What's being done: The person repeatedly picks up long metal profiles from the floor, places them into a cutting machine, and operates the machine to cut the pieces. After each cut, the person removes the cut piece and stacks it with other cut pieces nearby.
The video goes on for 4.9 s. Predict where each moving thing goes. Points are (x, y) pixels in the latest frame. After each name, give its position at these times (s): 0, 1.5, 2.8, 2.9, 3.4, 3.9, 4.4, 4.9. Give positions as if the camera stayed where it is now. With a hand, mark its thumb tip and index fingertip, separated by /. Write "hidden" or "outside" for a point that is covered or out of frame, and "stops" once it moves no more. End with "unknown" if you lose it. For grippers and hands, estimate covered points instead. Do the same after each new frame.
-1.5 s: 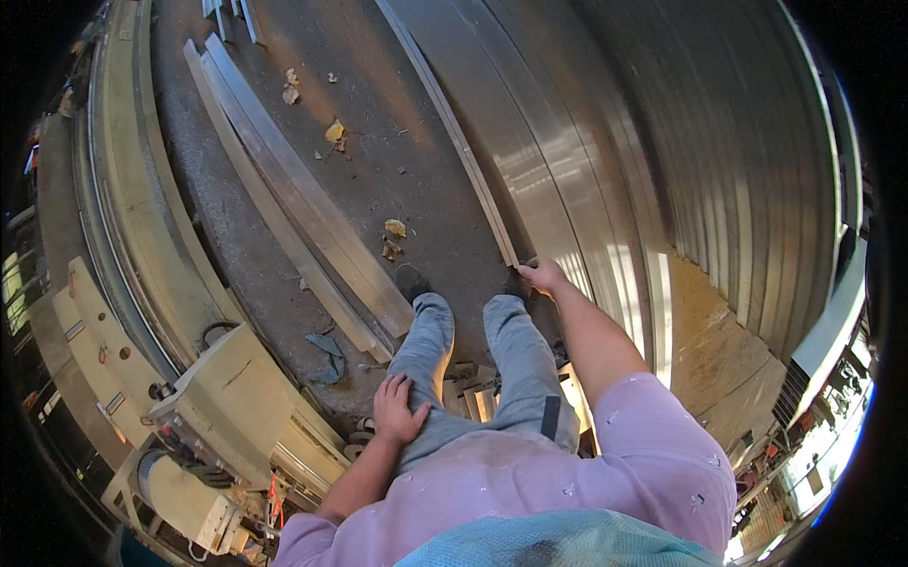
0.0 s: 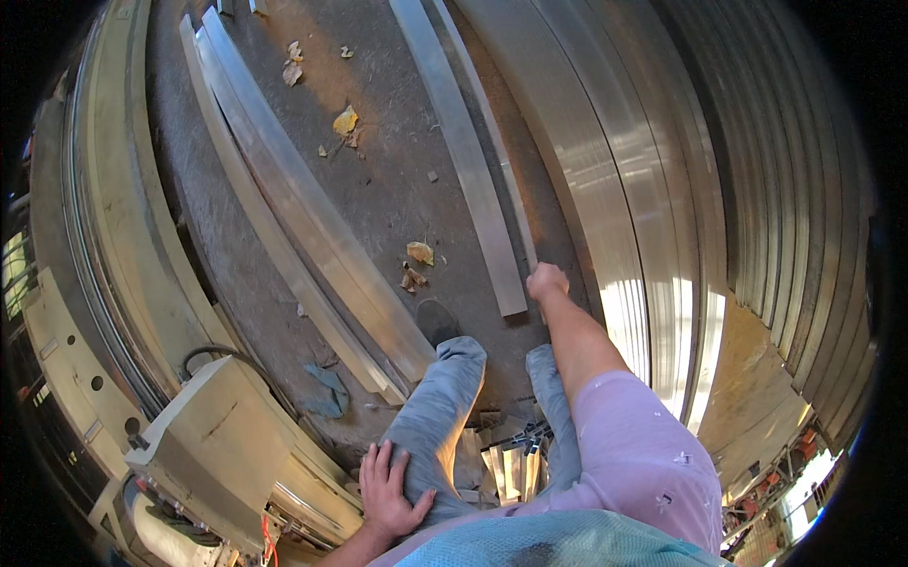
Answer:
pair of long aluminium profiles: (485, 142) (472, 138) (490, 163) (478, 171) (326, 251) (192, 326) hidden hidden
left hand: (433, 493)/(405, 456) (434, 491)/(410, 454) (440, 492)/(415, 455) (446, 479)/(417, 442) (367, 380)/(369, 375) outside/(322, 533) (307, 557)/(222, 506) unknown
right hand: (529, 279)/(535, 275) (511, 281)/(534, 258) (517, 296)/(539, 271) (506, 334)/(530, 303) (372, 477)/(396, 424) (219, 444)/(265, 404) unknown

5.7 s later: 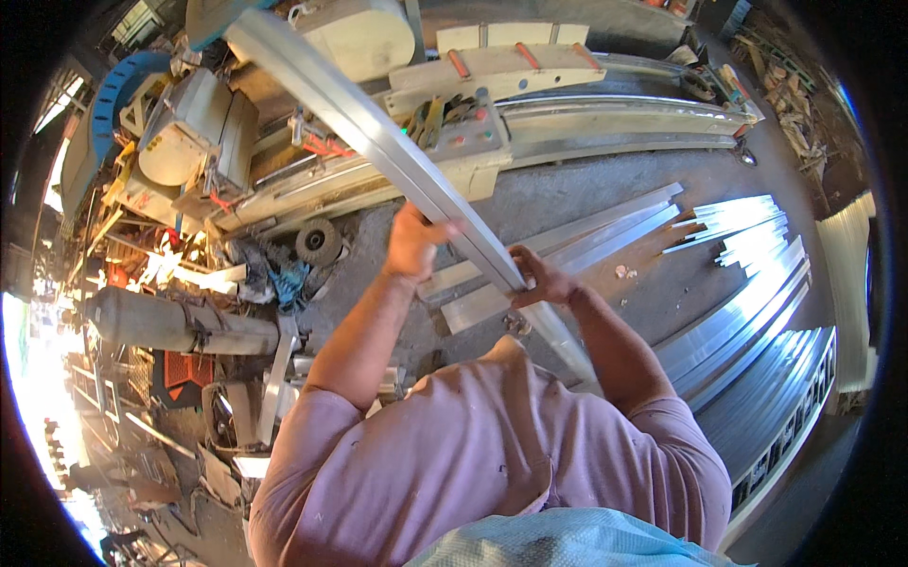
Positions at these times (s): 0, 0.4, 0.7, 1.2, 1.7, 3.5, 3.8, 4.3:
pair of long aluminium profiles: (447, 213) (430, 255) (431, 259) (432, 264) (442, 269) (444, 275) (440, 273) (453, 284)
left hand: (454, 225)/(447, 204) (304, 204)/(316, 205) (283, 206)/(297, 205) (272, 218)/(290, 206) (258, 230)/(274, 207) (380, 249)/(384, 249) (418, 256)/(414, 256) (403, 261)/(404, 264)
right hand: (513, 309)/(505, 255) (585, 336)/(568, 307) (575, 332)/(560, 304) (565, 330)/(558, 296) (563, 329)/(562, 287) (577, 324)/(595, 305) (581, 333)/(597, 314) (586, 330)/(598, 311)

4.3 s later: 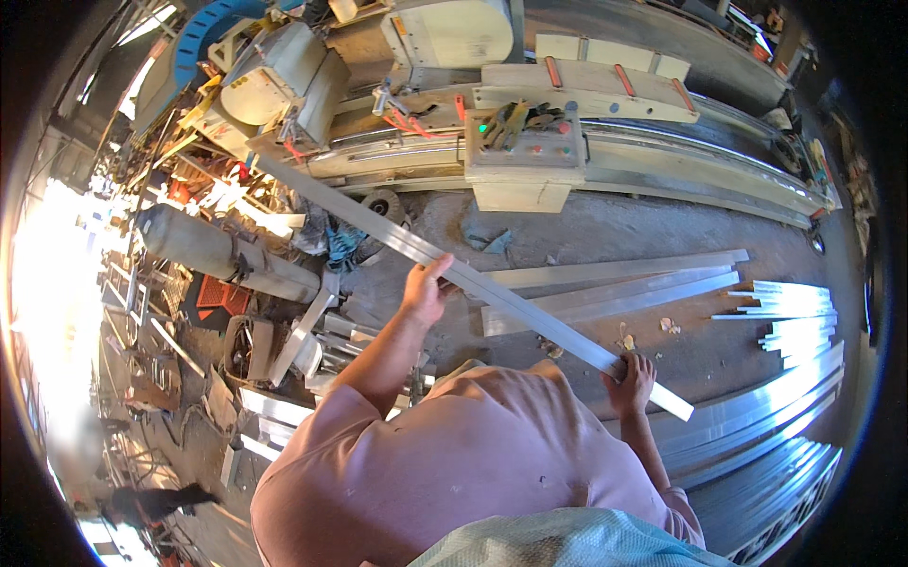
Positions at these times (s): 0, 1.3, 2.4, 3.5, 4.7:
pair of long aluminium profiles: (490, 291) (576, 239) (611, 125) (550, 49) (437, 55)
left hand: (446, 256)/(447, 258) (459, 188)/(465, 197) (561, 125)/(570, 122) (521, 71)/(523, 80) (620, 308)/(620, 319)
right hand: (607, 375)/(624, 360) (674, 329)/(700, 316) (703, 199)/(716, 223) (639, 96)/(627, 86) (507, 78)/(503, 60)

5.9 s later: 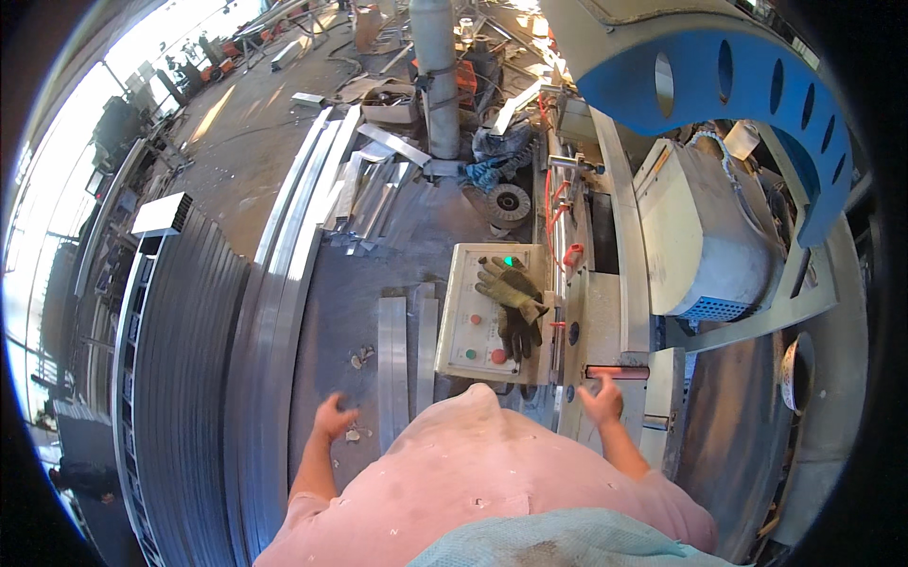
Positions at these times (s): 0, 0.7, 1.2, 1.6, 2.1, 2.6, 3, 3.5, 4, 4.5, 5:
left hand: (359, 413)/(346, 398) outside outside (250, 366)/(253, 351) (260, 416)/(260, 413) (231, 324)/(232, 321) (250, 252)/(256, 250) (290, 207)/(294, 209) (318, 206)/(323, 208) (203, 176)/(213, 186) (107, 238)/(117, 238)
right hand: (580, 391)/(596, 378) (536, 446)/(544, 433) (512, 435)/(516, 421) (448, 419)/(462, 408) (397, 382)/(413, 385) (367, 348)/(374, 358) (364, 310)/(368, 320) (308, 352)/(305, 361) (283, 350)/(279, 357) (271, 382)/(272, 382) (221, 345)/(220, 339)

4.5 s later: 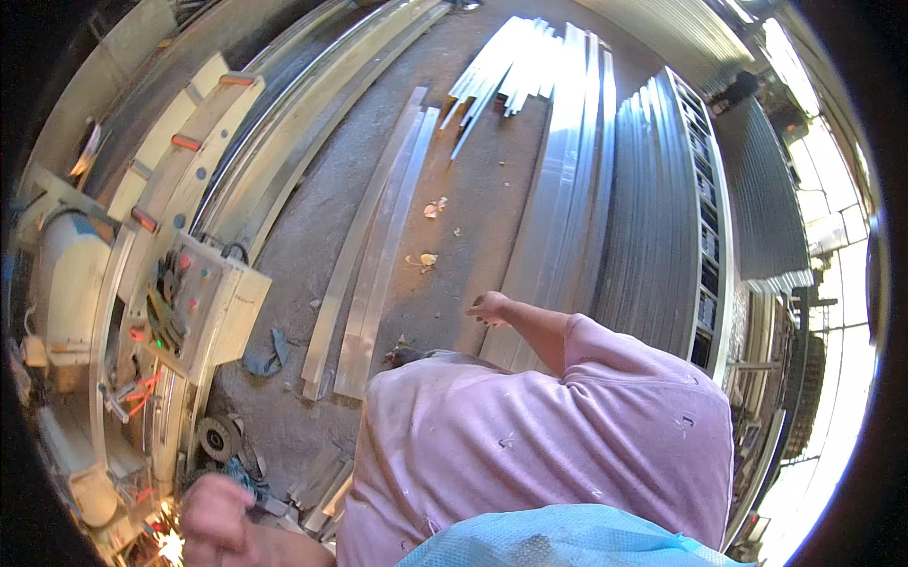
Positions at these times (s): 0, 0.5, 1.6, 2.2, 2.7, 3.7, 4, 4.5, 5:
pair of long aluminium profiles: hidden hidden (553, 68) (553, 68) (553, 68) (541, 99) (539, 98) (530, 90) (539, 74)
left hand: (238, 560)/(235, 535) outside/(250, 550) (508, 33)/(514, 27) (456, 111)/(448, 110) (488, 97)/(475, 100) (516, 88)/(507, 94) (515, 88)/(505, 93) (515, 85)/(506, 90) (507, 101)/(499, 106)
right hand: (467, 311)/(472, 314) (552, 369)/(555, 378) (576, 226)/(575, 238) (577, 156)/(580, 165) (559, 93)/(560, 96) (540, 110)/(534, 120) (537, 112)/(532, 114) (526, 103)/(523, 104) (531, 87)/(526, 97)

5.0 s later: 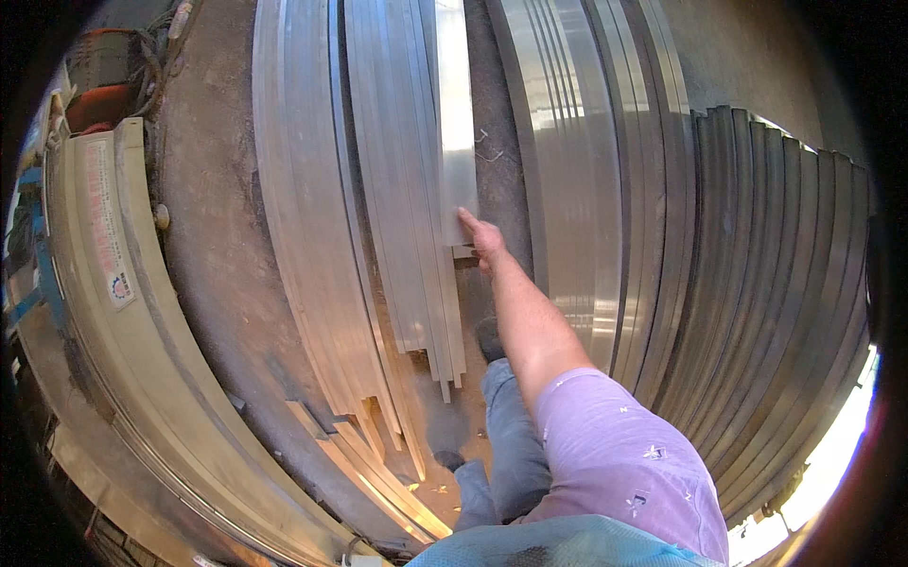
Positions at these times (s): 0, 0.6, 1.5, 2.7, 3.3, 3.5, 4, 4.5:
pair of long aluminium profiles: (454, 92) (456, 109) (467, 134) (415, 451) (419, 536) outside outside outside
left hand: (449, 540)/(441, 531) (447, 533)/(439, 523) (459, 551)/(451, 542) (430, 547)/(423, 522) outside/(414, 566) outside outside outside
right hand: (459, 208)/(458, 222) (448, 271)/(464, 254) (461, 241)/(497, 226) (441, 450)/(428, 451) (412, 533)/(398, 515) outside outside outside

